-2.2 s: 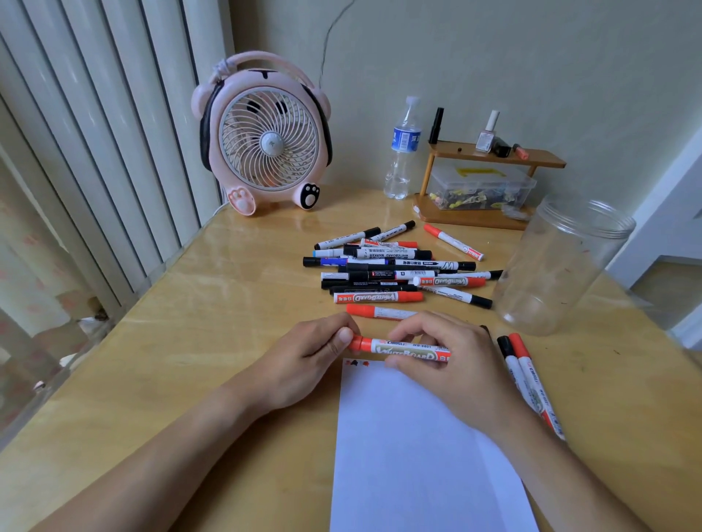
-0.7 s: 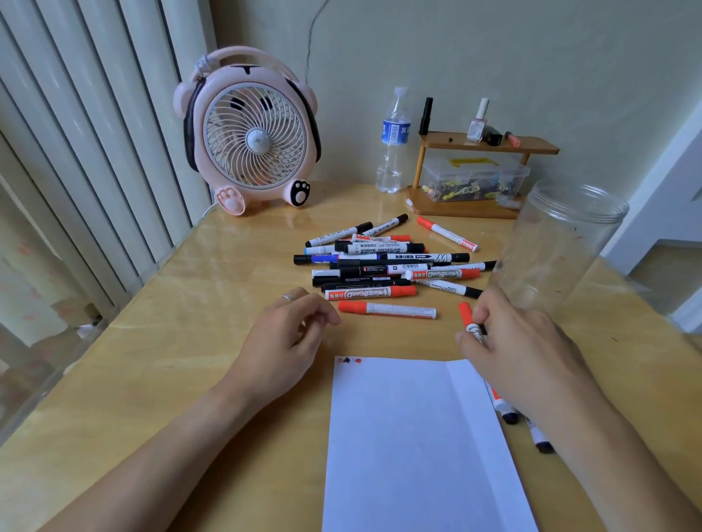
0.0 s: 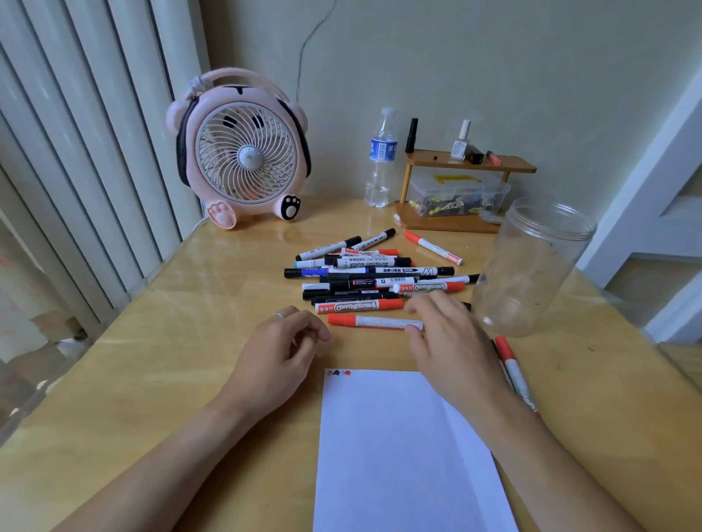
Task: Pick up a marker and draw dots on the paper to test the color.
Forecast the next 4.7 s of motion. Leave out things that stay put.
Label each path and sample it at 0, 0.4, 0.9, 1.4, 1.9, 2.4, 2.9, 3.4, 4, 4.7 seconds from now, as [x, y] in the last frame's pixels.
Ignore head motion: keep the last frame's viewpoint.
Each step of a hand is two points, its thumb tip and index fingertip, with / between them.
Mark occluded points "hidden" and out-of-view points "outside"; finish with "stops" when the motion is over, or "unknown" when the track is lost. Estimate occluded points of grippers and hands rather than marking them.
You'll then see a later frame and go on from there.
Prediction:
red whiteboard marker: [376, 322] [371, 335] [366, 352] [366, 354] [391, 344] [382, 309] [408, 351] [402, 351] stops
left hand: [307, 335]/[328, 342] [331, 332]/[333, 307] [357, 352]/[348, 368] [353, 342]/[353, 363] [324, 311]/[323, 323] [310, 345]/[301, 339] [352, 395]/[339, 347] [353, 396]/[346, 359] stops
right hand: [418, 330]/[412, 322] [388, 340]/[376, 332] [373, 359]/[374, 355] [353, 357]/[368, 357] [370, 339]/[406, 367] [384, 335]/[364, 320] [372, 345]/[384, 357] [375, 357]/[383, 366] stops

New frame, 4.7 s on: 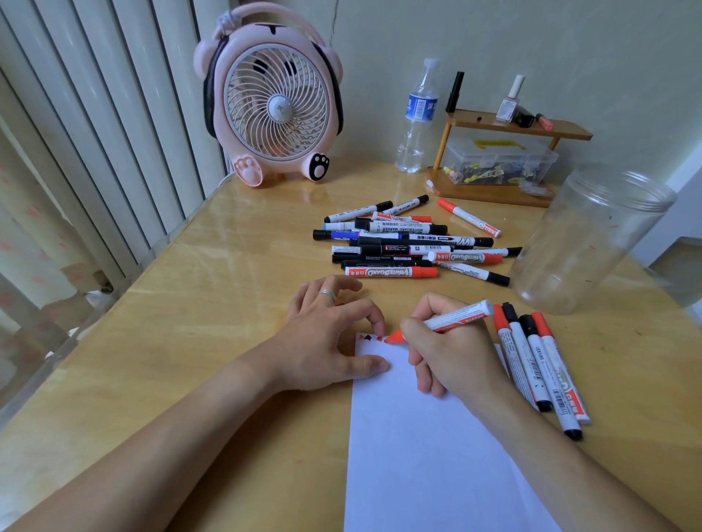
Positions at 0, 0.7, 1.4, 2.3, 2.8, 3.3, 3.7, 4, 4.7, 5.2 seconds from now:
red whiteboard marker: [443, 321] [457, 316] [417, 315] [429, 320] [644, 358] outside hidden hidden hidden hidden
left hand: [388, 365]/[383, 329] [366, 315]/[376, 309] [378, 319]/[383, 315] [388, 315]/[380, 324] [587, 357]/[557, 345] outside outside outside [486, 333]/[506, 321] [334, 306]/[354, 304]
right hand: [409, 326]/[419, 334] [417, 303]/[425, 317] [424, 307]/[417, 309] [420, 324]/[429, 322] [658, 370]/[669, 361] outside outside outside [602, 350]/[595, 357] [419, 274]/[403, 261]

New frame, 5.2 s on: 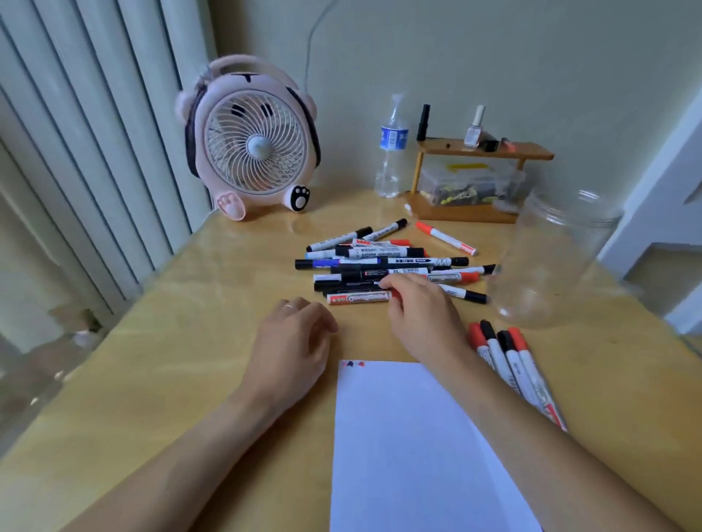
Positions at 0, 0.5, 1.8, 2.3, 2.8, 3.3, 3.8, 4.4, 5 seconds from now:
red whiteboard marker: [362, 297] [362, 283] [383, 319] [423, 299] [422, 338] [421, 341] [419, 343] [421, 342] [428, 337]
left hand: [315, 334]/[334, 330] [326, 327]/[341, 319] [331, 323]/[325, 331] [338, 356]/[342, 325] [357, 384]/[352, 342] [358, 384]/[362, 351] [358, 384]/[361, 353] [357, 382]/[361, 355] [305, 356]/[322, 330]
right hand: [397, 297]/[380, 285] [384, 300]/[383, 298] [390, 324]/[403, 345] [384, 314]/[384, 303] [381, 336]/[399, 349] [386, 346]/[400, 353] [385, 348]/[397, 353] [387, 347]/[400, 353] [394, 340]/[406, 352]

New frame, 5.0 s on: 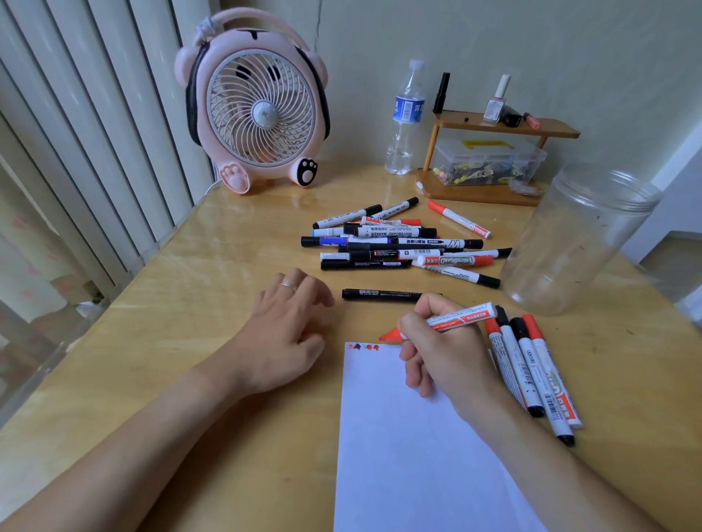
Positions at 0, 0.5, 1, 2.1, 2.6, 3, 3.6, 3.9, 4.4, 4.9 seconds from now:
red whiteboard marker: [441, 322] [444, 325] [406, 324] [397, 340] [460, 347] [495, 359] [486, 354] [482, 352] [476, 349] [476, 349]
all-black marker: [387, 295] [387, 295] [387, 295] [387, 295] [387, 295] [387, 295] [387, 295] [390, 297] [411, 297] [399, 345]
white sheet of paper: [426, 442] [426, 442] [426, 442] [426, 442] [426, 442] [427, 445] [410, 448] stops
left hand: [312, 338]/[330, 311] [328, 321]/[336, 319] [342, 319]/[347, 320] [354, 321]/[348, 334] [380, 353]/[378, 337] [400, 453]/[414, 392] [381, 426]/[401, 374] [380, 425]/[403, 377] [372, 332]/[366, 339] [359, 327]/[355, 338]
right hand: [406, 324]/[418, 337] [396, 315]/[404, 322] [409, 298]/[373, 314] [384, 337]/[387, 340] [448, 320]/[457, 305] [467, 323]/[491, 328] [454, 294]/[439, 291] [421, 303]/[401, 292] [376, 321]/[381, 313] [372, 332]/[371, 339]

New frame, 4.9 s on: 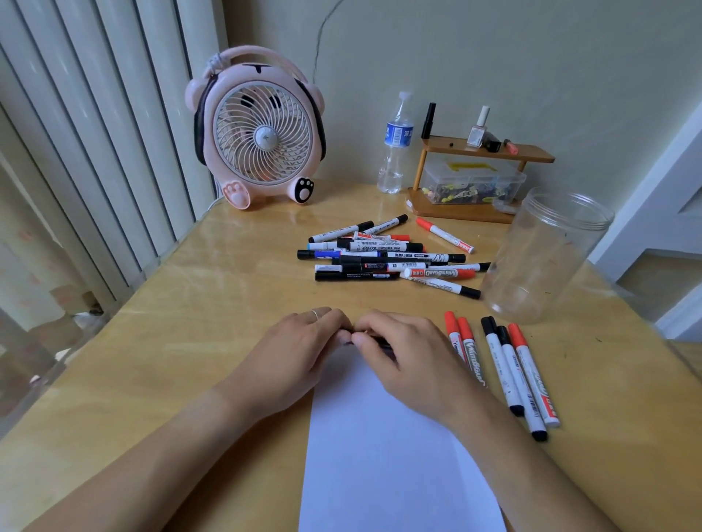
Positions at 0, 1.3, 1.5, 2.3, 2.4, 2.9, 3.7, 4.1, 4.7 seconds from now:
all-black marker: [380, 342] [426, 293] [420, 318] [396, 324] [396, 324] [394, 325] [395, 324] [413, 319] [382, 326]
left hand: [347, 330]/[345, 341] [357, 385]/[343, 322] [361, 400]/[349, 333] [361, 401]/[348, 343] [361, 400]/[349, 342] [362, 398]/[349, 342] [360, 398]/[349, 341] [317, 361]/[332, 313] [343, 352]/[348, 317]
right hand: [359, 335]/[359, 342] [390, 304]/[385, 289] [395, 303]/[381, 306] [372, 332]/[381, 340] [372, 332]/[381, 340] [369, 334]/[377, 339] [370, 333]/[378, 338] [381, 315]/[386, 319] [352, 333]/[355, 327]

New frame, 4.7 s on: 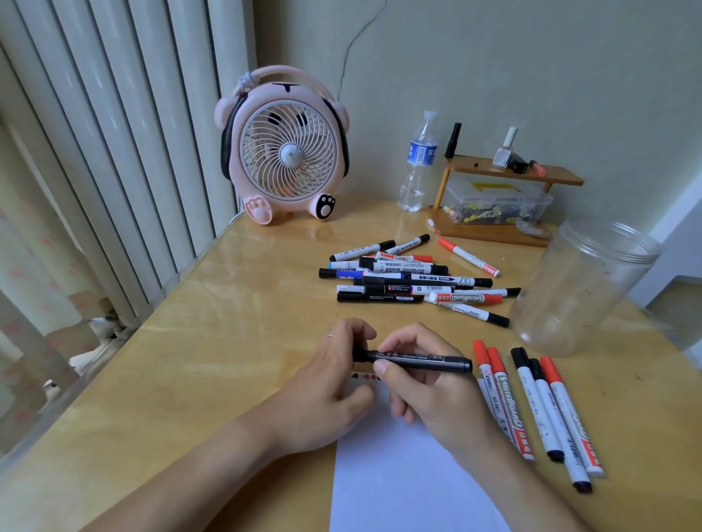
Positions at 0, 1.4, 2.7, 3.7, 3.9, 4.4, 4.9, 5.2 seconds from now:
all-black marker: [415, 360] [401, 373] [491, 396] [528, 455] stops
red whiteboard marker: [464, 298] [464, 298] [464, 298] [442, 299] [453, 297] [433, 298] [392, 337] [383, 363]
white sheet of paper: [411, 472] [411, 472] [433, 484] [412, 475] stops
left hand: [370, 383]/[375, 345] [388, 372]/[384, 368] [413, 475]/[428, 434] [348, 364]/[370, 357] [337, 348]/[356, 343] [341, 345]/[360, 324] [356, 329]/[359, 334] [374, 354]/[360, 368]
right hand: [380, 363]/[384, 357] [388, 376]/[390, 368] [454, 372]/[451, 371] [462, 309]/[455, 307] [449, 301]/[440, 288] [437, 301]/[438, 299] [435, 339]/[427, 335] [370, 365]/[383, 361]

